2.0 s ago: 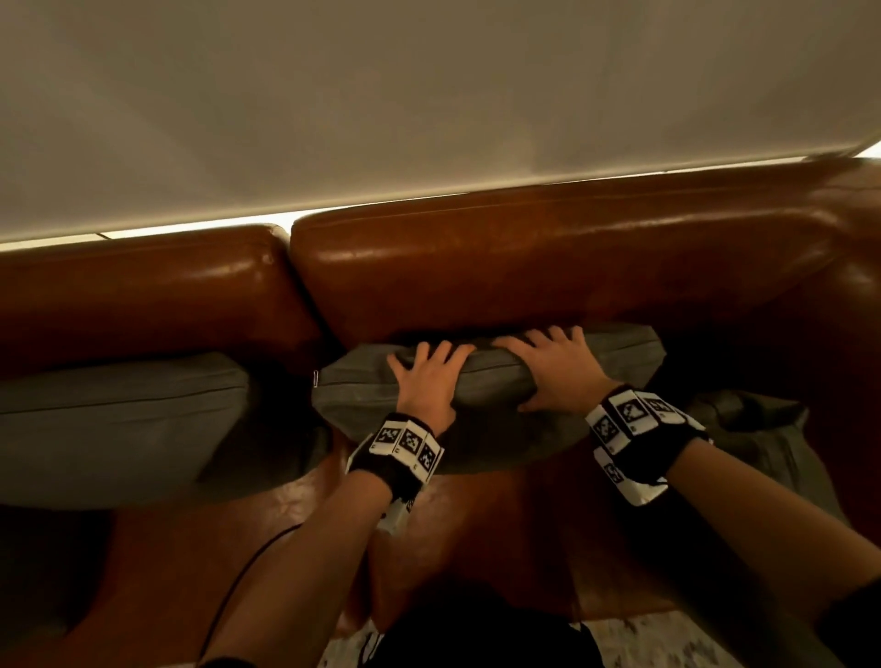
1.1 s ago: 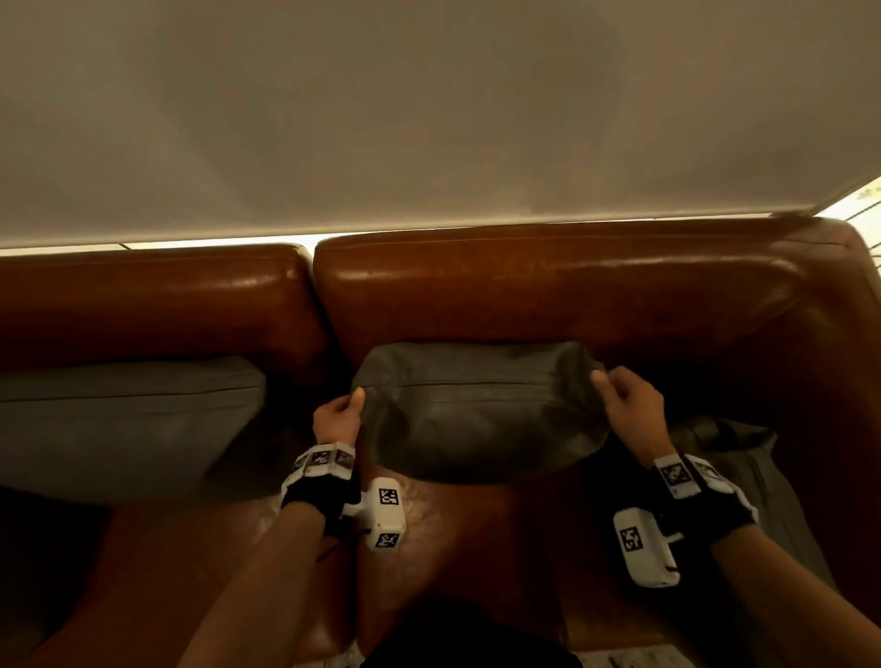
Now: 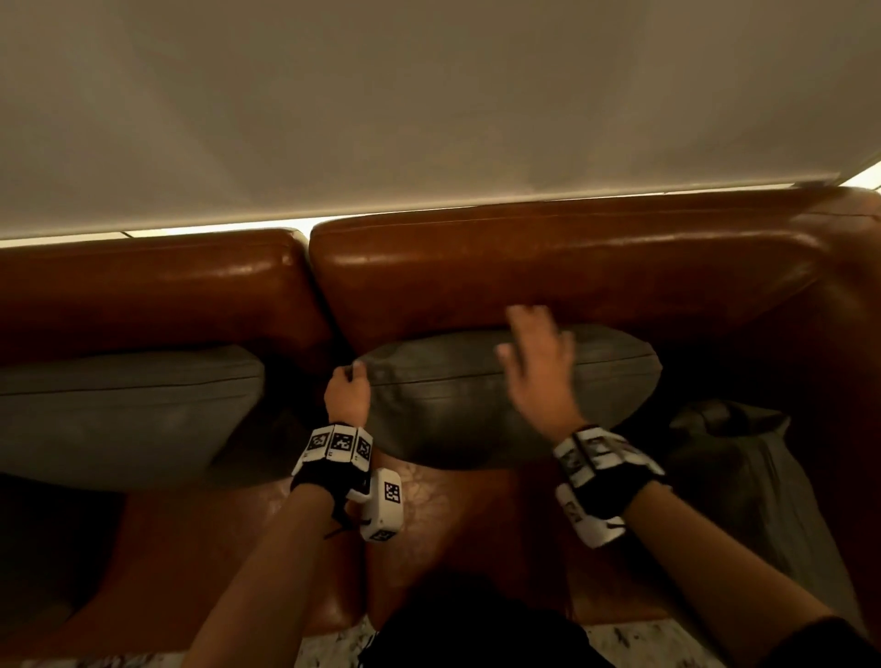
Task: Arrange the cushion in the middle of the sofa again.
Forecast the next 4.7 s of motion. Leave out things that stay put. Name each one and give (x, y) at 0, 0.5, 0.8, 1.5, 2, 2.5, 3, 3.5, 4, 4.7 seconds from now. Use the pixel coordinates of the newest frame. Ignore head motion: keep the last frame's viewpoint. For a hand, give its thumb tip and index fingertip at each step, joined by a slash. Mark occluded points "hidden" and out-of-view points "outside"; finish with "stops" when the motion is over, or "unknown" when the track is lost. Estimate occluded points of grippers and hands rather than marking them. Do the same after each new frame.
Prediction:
grey cushion: (498, 395) (504, 392) (497, 394) (490, 402) (484, 400) (475, 396) stops
left hand: (359, 359)/(355, 371) (375, 359)/(376, 374) (357, 358)/(355, 365) (336, 359)/(334, 371) (410, 352)/(395, 323) (419, 401)/(411, 374) (329, 393)/(327, 400) (321, 378)/(318, 392) (336, 368)/(348, 396) (332, 373)/(335, 379)
right hand: (506, 345)/(513, 311) (545, 361)/(545, 340) (637, 353)/(653, 367) (638, 346)/(628, 366) (643, 349)/(632, 368) (630, 348)/(633, 366) (642, 369)/(634, 386) (623, 365)/(620, 384) (632, 371)/(627, 385) (622, 346)/(621, 353)

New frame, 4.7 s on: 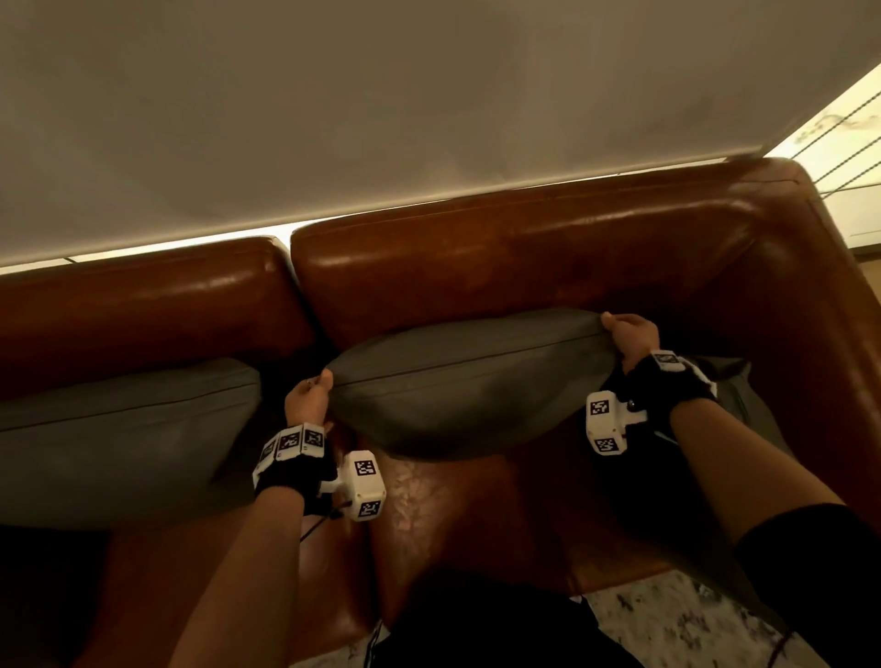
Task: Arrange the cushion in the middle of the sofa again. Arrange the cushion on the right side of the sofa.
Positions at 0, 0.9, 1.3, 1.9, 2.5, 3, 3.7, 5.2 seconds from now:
grey cushion: (702, 461) (702, 461) (702, 461) (786, 501) (774, 542) (808, 550) (809, 559) (812, 536)
left hand: (330, 371)/(333, 378) (333, 403)/(339, 418) unknown
right hand: (602, 313)/(601, 321) (612, 332)/(616, 343) (733, 435)/(734, 443) (862, 571)/(824, 559) (843, 644)/(832, 626) outside outside (879, 593)/outside

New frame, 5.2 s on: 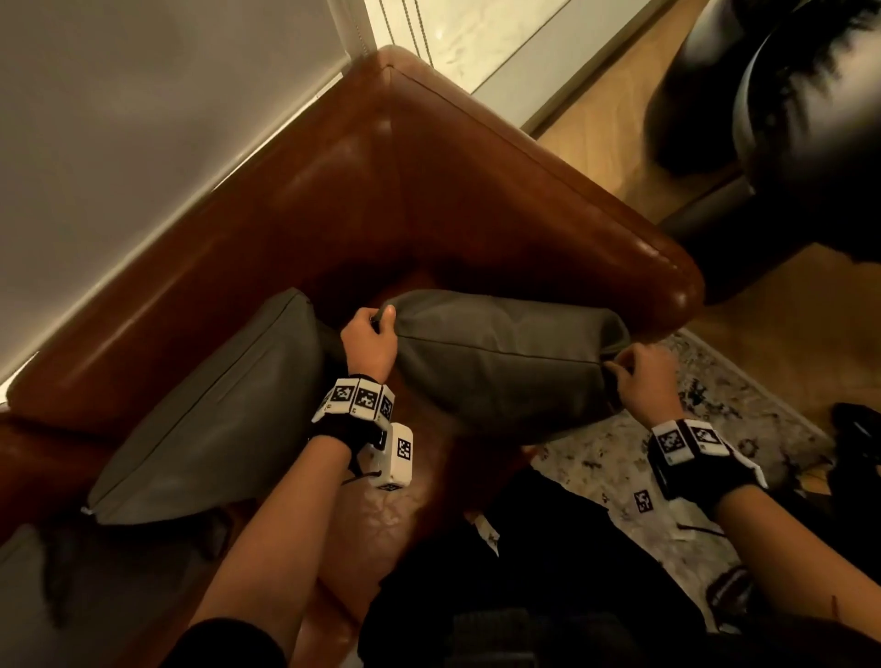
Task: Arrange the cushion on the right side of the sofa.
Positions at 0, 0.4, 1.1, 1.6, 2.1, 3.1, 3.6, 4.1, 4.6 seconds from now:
grey cushion: (502, 362) (485, 365) (522, 351) (474, 382) (470, 391) (448, 381) (438, 401) (429, 412) (447, 426)
left hand: (387, 304)/(381, 313) (343, 331)/(344, 339) (402, 309)/(396, 321) (308, 398)/(293, 411) (360, 371)/(391, 390) (333, 410)/(338, 420) (336, 439)/(326, 442) (251, 468)/(275, 463) (348, 493)/(321, 502)
right hand: (607, 362)/(617, 365) (690, 334)/(669, 354) (593, 336)/(630, 285) (542, 336)/(548, 342) (553, 343)/(558, 311) (531, 305)/(532, 310) (519, 361)/(527, 352) (529, 342)/(529, 339) (535, 340)/(546, 341)

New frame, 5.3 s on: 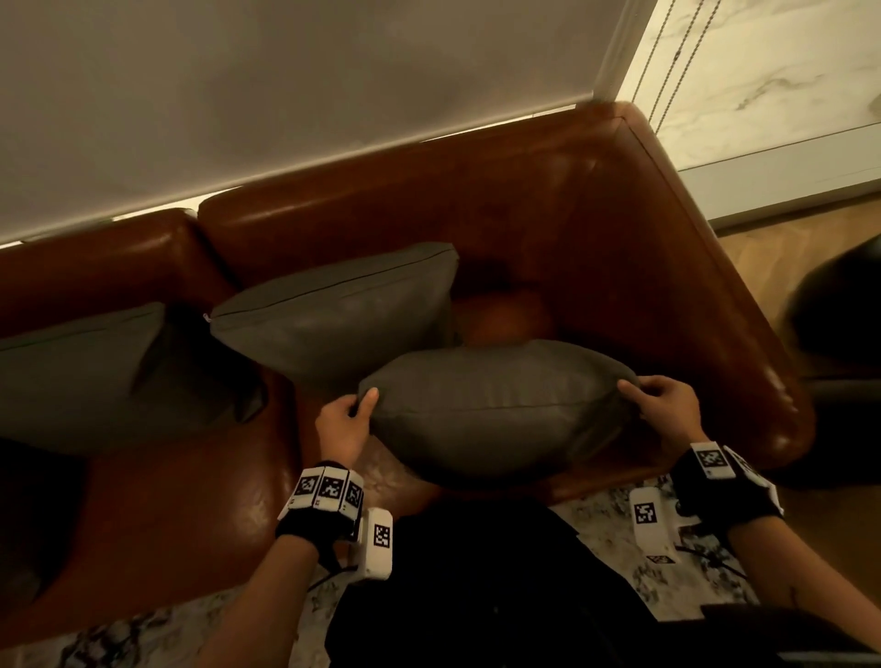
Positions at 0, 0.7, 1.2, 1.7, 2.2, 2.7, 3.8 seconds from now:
grey cushion: (498, 410) (488, 400) (471, 395) (486, 394) (566, 345) (575, 318) (597, 347)
left hand: (372, 388)/(368, 416) (359, 373)/(363, 377) (379, 366)/(380, 378) (351, 352)/(354, 358) (465, 383)/(473, 376) (550, 270)/(525, 249) (560, 225)/(549, 229)
right hand: (619, 380)/(625, 382) (620, 365)/(622, 367) (565, 370)/(568, 370) (621, 383)/(619, 390) (597, 257)/(604, 266) (604, 388)/(649, 360) (540, 386)/(524, 382)

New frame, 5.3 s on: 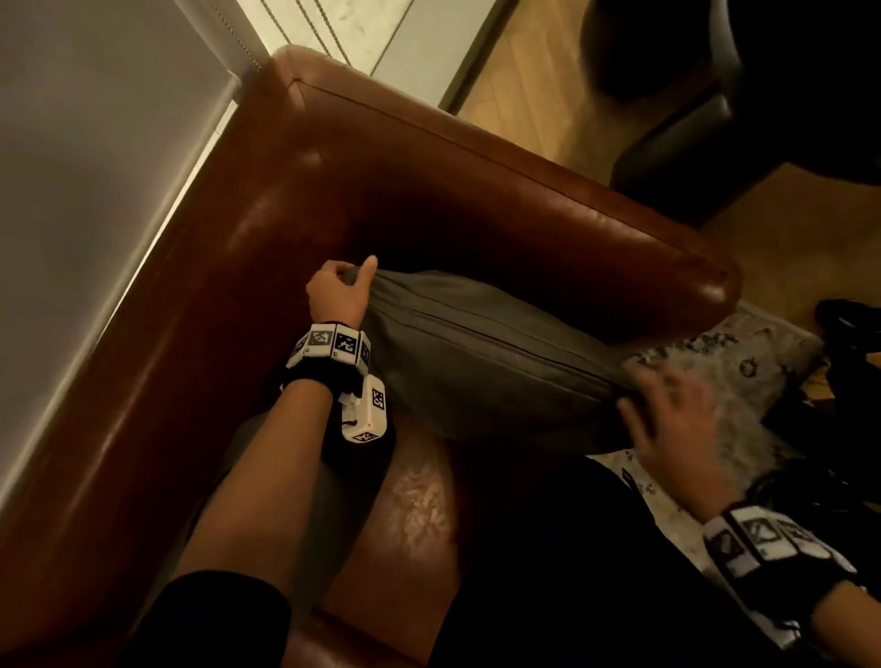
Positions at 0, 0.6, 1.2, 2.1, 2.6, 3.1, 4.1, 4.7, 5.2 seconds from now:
left hand: (371, 254)/(353, 267) (326, 240)/(322, 250) (351, 251)/(345, 259) (349, 254)/(350, 272) (340, 264)/(335, 280) (347, 264)/(351, 279) (533, 389)/(549, 366) (342, 274)/(329, 276) (334, 272)/(321, 290)
right hand: (624, 398)/(631, 367) (650, 365)/(634, 388) (642, 367)/(634, 387) (457, 337)/(468, 306) (640, 388)/(636, 419) (652, 402)/(640, 428) (656, 408)/(636, 426) (645, 411)/(641, 437) (625, 423)/(616, 430)

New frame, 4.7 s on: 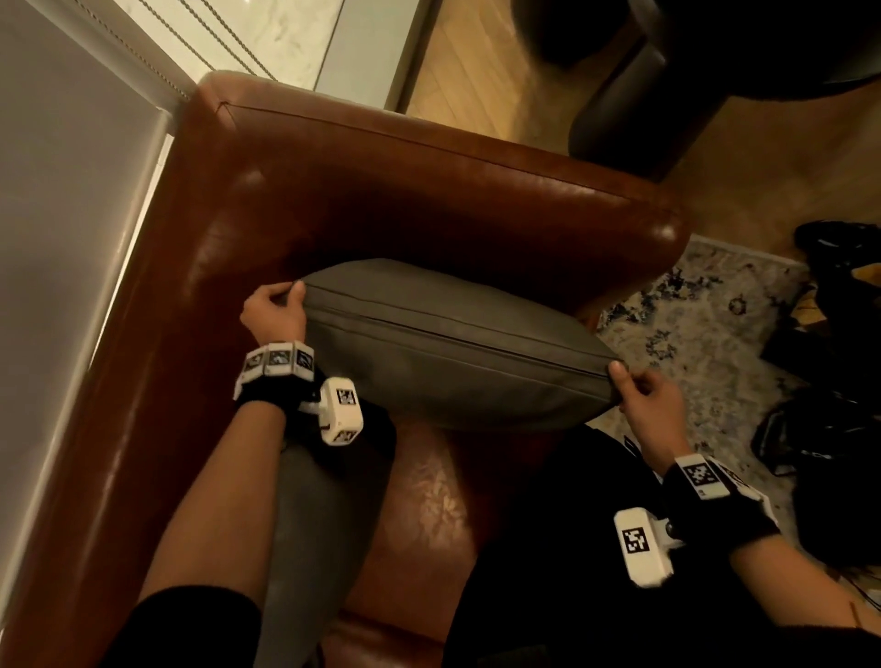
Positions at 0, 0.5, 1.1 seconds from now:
right hand: (615, 359)/(615, 385) (597, 374)/(592, 383) (590, 383)/(595, 367)

